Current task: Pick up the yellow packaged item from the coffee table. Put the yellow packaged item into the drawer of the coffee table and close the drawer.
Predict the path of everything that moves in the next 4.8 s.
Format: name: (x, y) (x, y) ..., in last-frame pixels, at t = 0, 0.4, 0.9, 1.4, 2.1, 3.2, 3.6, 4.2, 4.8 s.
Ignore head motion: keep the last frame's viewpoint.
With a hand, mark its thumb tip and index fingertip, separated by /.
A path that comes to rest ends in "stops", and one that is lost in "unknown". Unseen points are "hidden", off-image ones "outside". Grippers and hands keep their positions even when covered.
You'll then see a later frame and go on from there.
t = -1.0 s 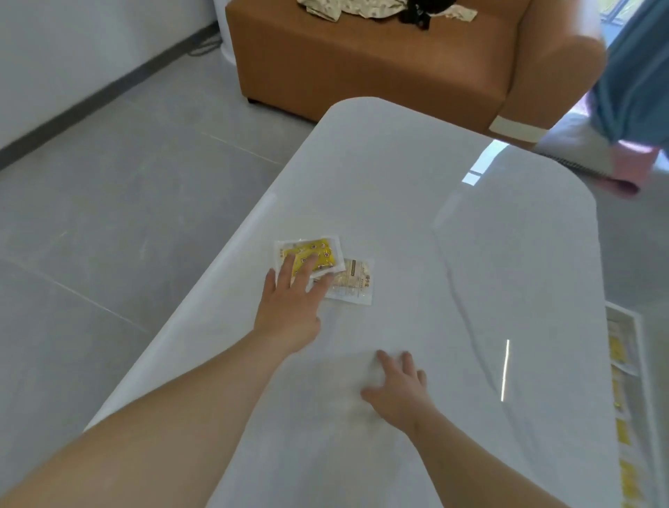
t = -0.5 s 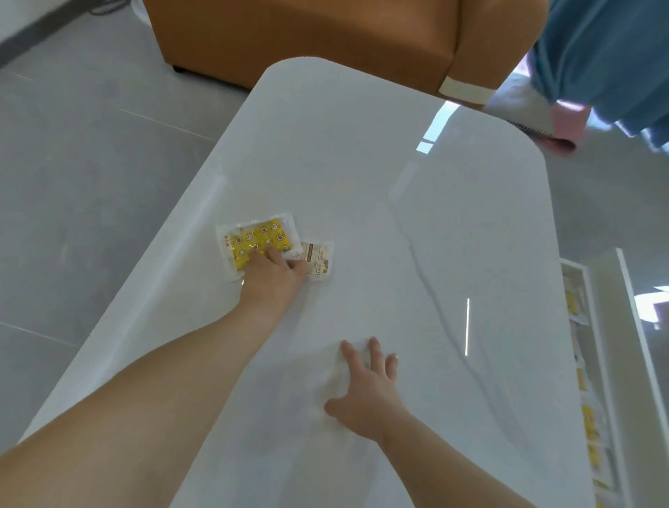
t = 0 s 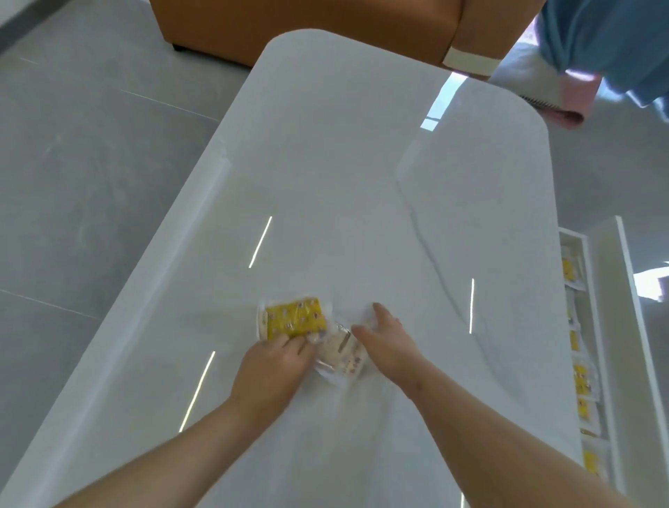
yellow packet with clear edges: (294, 318) (296, 349) (332, 474) outside outside outside (639, 308) (569, 306) (585, 309)
yellow packet with beige printed back: (341, 352) (333, 373) (424, 478) outside outside outside (642, 232) (566, 254) (592, 256)
white coffee table drawer: (587, 361) (587, 361) (587, 361) (587, 361) (587, 361) (587, 361) (587, 361) (587, 361) (625, 339)
left hand: (289, 362)/(303, 355) (305, 370)/(292, 309) (342, 450)/(322, 423) outside outside outside (616, 315)/(601, 313) (555, 316)/(526, 301) (644, 344)/(612, 340)
right hand: (355, 323)/(374, 297) (336, 396)/(358, 344) (420, 484)/(413, 491) outside outside outside (618, 221)/(620, 228) (562, 245)/(547, 244) (636, 286)/(617, 290)

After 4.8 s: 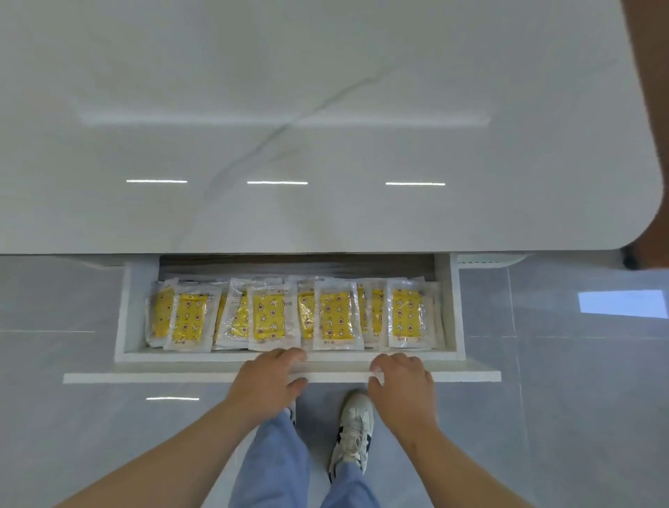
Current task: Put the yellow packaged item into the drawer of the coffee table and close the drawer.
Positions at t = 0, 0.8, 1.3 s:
white coffee table drawer: (290, 316) (291, 284) hidden
left hand: (303, 374)/(307, 351) (215, 298)/(230, 314) (230, 259)/(231, 252)
right hand: (376, 366)/(371, 356) (358, 299)/(357, 308) (361, 240)/(355, 242)

